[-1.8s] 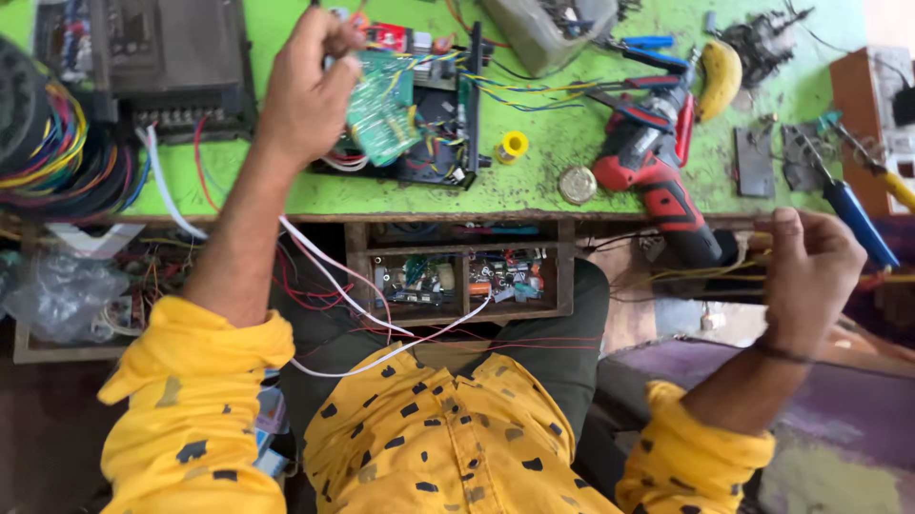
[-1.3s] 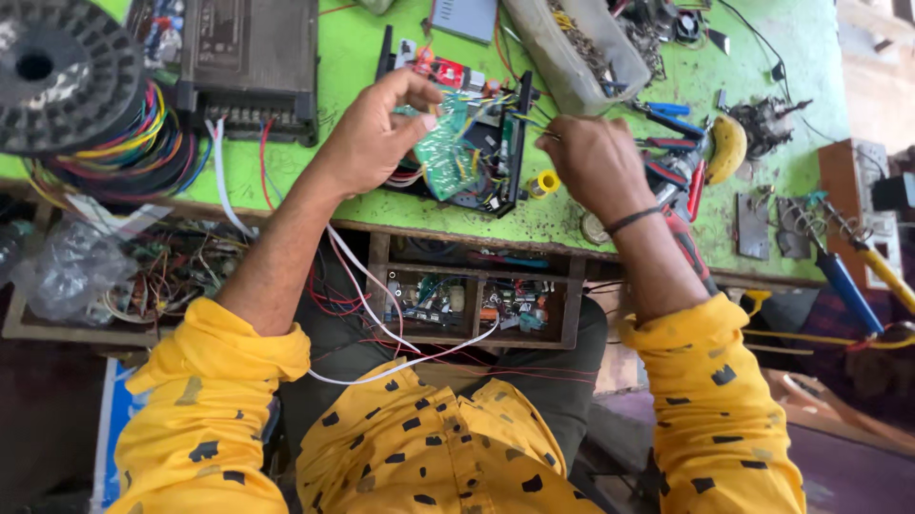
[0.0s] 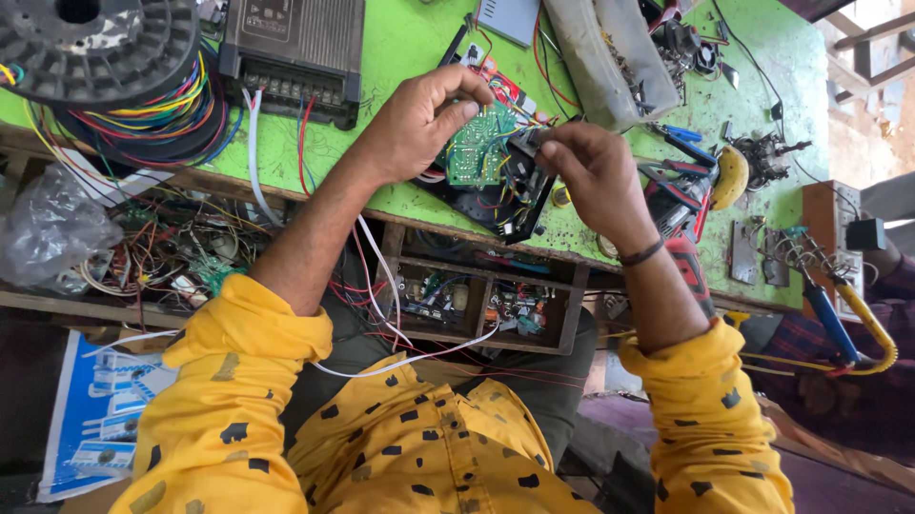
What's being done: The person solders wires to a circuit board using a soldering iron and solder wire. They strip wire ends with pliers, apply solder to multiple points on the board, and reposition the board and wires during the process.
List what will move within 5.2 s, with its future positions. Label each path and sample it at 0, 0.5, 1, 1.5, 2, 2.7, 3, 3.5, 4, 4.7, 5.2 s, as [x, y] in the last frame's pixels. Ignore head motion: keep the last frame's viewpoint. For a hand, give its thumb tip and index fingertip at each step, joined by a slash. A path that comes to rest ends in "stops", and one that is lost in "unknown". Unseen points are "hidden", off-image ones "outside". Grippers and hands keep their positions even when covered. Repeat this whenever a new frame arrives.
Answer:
small green circuit board: [476, 148] [477, 163] [500, 147] [492, 158] [511, 167] [484, 197] [484, 197] [501, 187] [490, 194] [490, 194] [507, 174]
open black amplifier chassis: [490, 140] [490, 140] [488, 155] [489, 155] [470, 145] [488, 150] stops
thin yellow and blue lead wires: [508, 126] [510, 144] [521, 134] [528, 129] [510, 124] [543, 156] [539, 131] [518, 142] [533, 135] [540, 148] [565, 133]
left hand: [479, 110]/[486, 103] [476, 125]/[484, 118] [487, 96]/[503, 94] [470, 104]/[493, 102] [504, 161]/[503, 121] [532, 167]/[568, 130] [532, 141]/[543, 129] [514, 137]/[525, 136] [529, 121]/[529, 117] [539, 142]/[540, 138] [598, 107]/[599, 98]
right hand: [549, 150]/[544, 139] [536, 176]/[531, 164] [519, 198]/[519, 185] [589, 113]/[589, 115] [511, 134]/[521, 126] [541, 174]/[549, 161] [465, 213]/[519, 169] [519, 177]/[516, 159] [529, 184]/[533, 178] [522, 187]/[517, 181] [529, 165]/[537, 153]

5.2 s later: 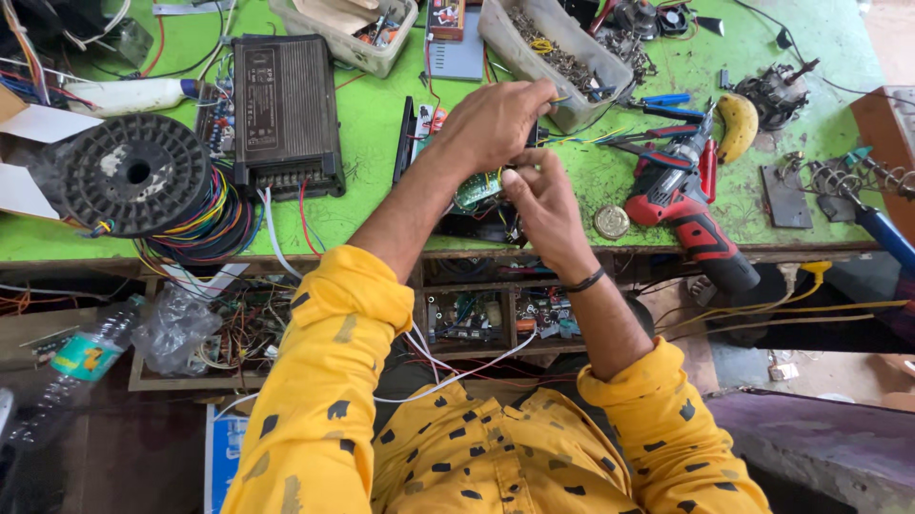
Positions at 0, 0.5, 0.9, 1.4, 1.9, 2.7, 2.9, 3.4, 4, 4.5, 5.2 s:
small green circuit board: [482, 188] [500, 200] stops
thin yellow and blue lead wires: [529, 136] [515, 174] [529, 186] [542, 169] [550, 168] [572, 187] [566, 184] [575, 195] [488, 121] [494, 148] [559, 145]
blue-handled wire cutters: [663, 106] [663, 106] [663, 106] [663, 106] [660, 92] [585, 258] [584, 243] [588, 236] [717, 141] [656, 110] [671, 116]
red and dark-handled pliers: [648, 144] [648, 144] [648, 144] [648, 144] [648, 144] [648, 144] [648, 144] [648, 144] [648, 144] [648, 144] [785, 144]
left hand: [551, 102]/[551, 94] [499, 178]/[503, 172] [517, 190]/[518, 177] [530, 174]/[525, 167] [548, 174]/[543, 172] [573, 192]/[569, 186] [570, 192]/[565, 184] [577, 201]/[573, 195] [489, 118]/[491, 118] [487, 153]/[490, 149] [562, 148]/[551, 152]
right hand: [505, 174]/[512, 161] [514, 192]/[525, 158] [531, 197]/[537, 174] [614, 151]/[615, 153] [642, 89]/[679, 74] [559, 276]/[576, 238] [555, 260]/[582, 217] [560, 252]/[581, 210] [679, 145]/[726, 114] [617, 127]/[641, 80] [753, 142]/[759, 157]

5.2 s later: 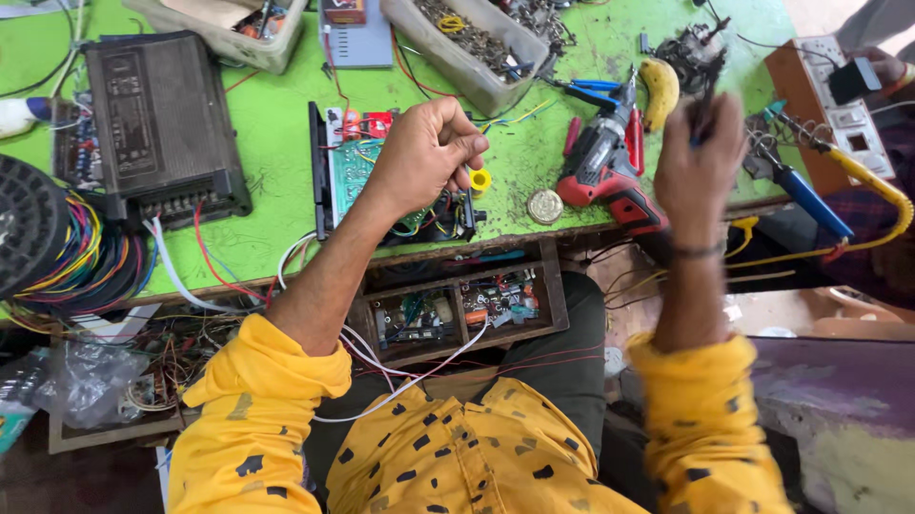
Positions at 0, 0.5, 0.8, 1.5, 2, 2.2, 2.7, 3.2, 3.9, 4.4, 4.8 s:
thin yellow and blue lead wires: [482, 134] [488, 168] [485, 170] [483, 172] [481, 160] [484, 157] [481, 157] [477, 163] [455, 149] [468, 144] [473, 156]
red and dark-handled pliers: [702, 114] [517, 203] [512, 201] [506, 201] [533, 192] [524, 194] [516, 195] [503, 194] [499, 193] [513, 182] [506, 186]
left hand: [485, 138]/[475, 143] [490, 172]/[483, 169] [489, 175]/[489, 174] [487, 175]/[483, 178] [484, 164]/[477, 164] [484, 162]/[481, 157] [476, 161]/[477, 160] [478, 168]/[478, 165] [477, 158]/[477, 163] [477, 156]/[473, 143] [474, 162]/[470, 162]
right hand: [674, 111]/[681, 125] [504, 223]/[519, 187] [503, 221]/[515, 185] [503, 225]/[514, 218] [515, 215]/[517, 190] [514, 215]/[527, 182] [507, 214]/[517, 180] [493, 214]/[503, 186] [488, 221]/[480, 209] [502, 205]/[511, 173] [496, 210]/[507, 177]

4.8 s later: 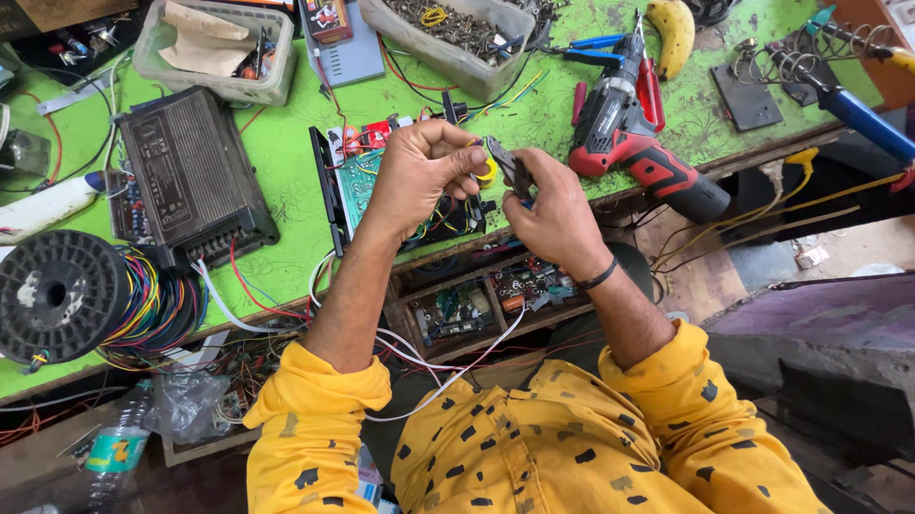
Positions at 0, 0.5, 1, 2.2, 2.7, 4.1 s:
thin yellow and blue lead wires: [476, 144] [451, 132] [458, 145] [438, 120] [464, 108] [503, 137]
red and dark-handled pliers: [510, 170] [517, 171] [510, 170] [575, 40] [554, 74] [554, 74]
small round flux tin: [562, 180] [562, 180] [562, 180] [562, 180] [554, 181] [512, 160]
left hand: [478, 150]/[475, 151] [471, 137]/[469, 135] [479, 146]/[481, 145] [444, 135]/[436, 100] [460, 117]/[466, 103] [499, 144]/[494, 148]
right hand: [509, 194]/[515, 159] [516, 195]/[523, 154] [507, 192]/[512, 165] [558, 56]/[586, 24] [568, 206]/[550, 153] [562, 142]/[530, 119]

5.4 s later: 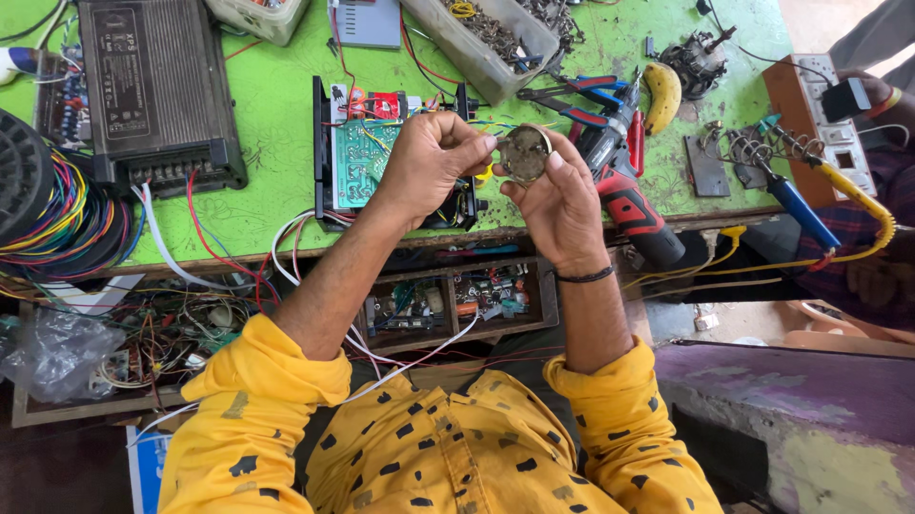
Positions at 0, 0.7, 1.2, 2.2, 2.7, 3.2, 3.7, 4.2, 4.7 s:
thin yellow and blue lead wires: [497, 138] [497, 137] [487, 134] [494, 146] [498, 148] [500, 147] [498, 149] [497, 148] [434, 131]
small round flux tin: [523, 154] [536, 156] [541, 156] [518, 159] [523, 160] [523, 147] [519, 153] [550, 142] [534, 152]
left hand: [491, 137]/[483, 147] [492, 139]/[487, 150] [485, 135]/[477, 147] [492, 148]/[488, 160] [496, 149]/[490, 160] [503, 151]/[497, 163] [502, 152]/[490, 170] [495, 145]/[486, 161] [444, 142]/[443, 137]
right hand: [554, 156]/[532, 128] [543, 174]/[552, 115] [576, 157]/[542, 122] [549, 164]/[520, 120] [548, 167]/[522, 124] [553, 147]/[523, 116] [541, 165]/[518, 130] [580, 132]/[547, 111] [514, 148]/[536, 124]

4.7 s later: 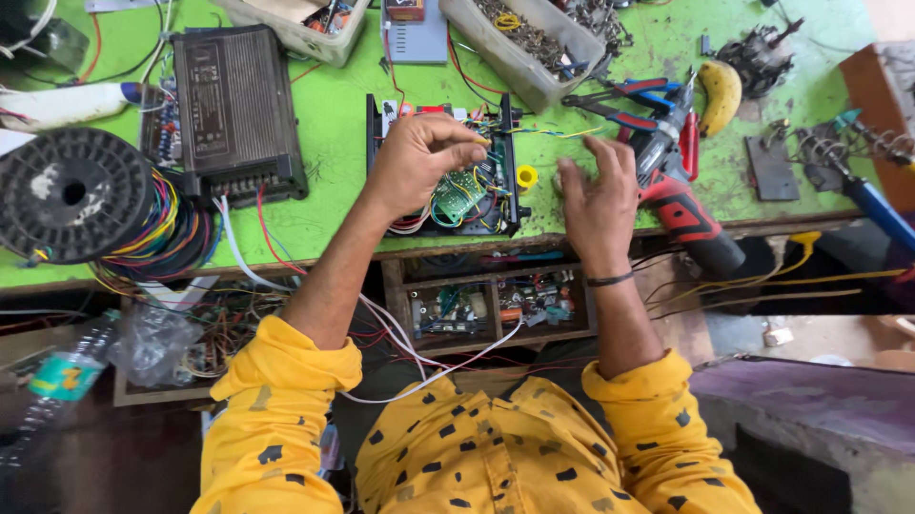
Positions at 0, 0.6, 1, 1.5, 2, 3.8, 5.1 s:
thin yellow and blue lead wires: [480, 140] [447, 144] [431, 110] [444, 146] [463, 211] [441, 181] [454, 201]
small round flux tin: [582, 157] [562, 171] stops
blue-handled soldering iron: [872, 206] [872, 206] [872, 206] [872, 206] hidden hidden [604, 275]
left hand: [490, 151]/[489, 145] [452, 152]/[459, 138] [440, 110]/[447, 108] [434, 136]/[445, 136] [460, 217]/[471, 206] [453, 193]/[451, 191] [465, 213]/[460, 203]
right hand: [560, 154]/[583, 129] [552, 186]/[558, 180] [555, 235]/[563, 220] [447, 248]/[448, 188] [531, 247]/[551, 208] outside [583, 282]/[608, 259]

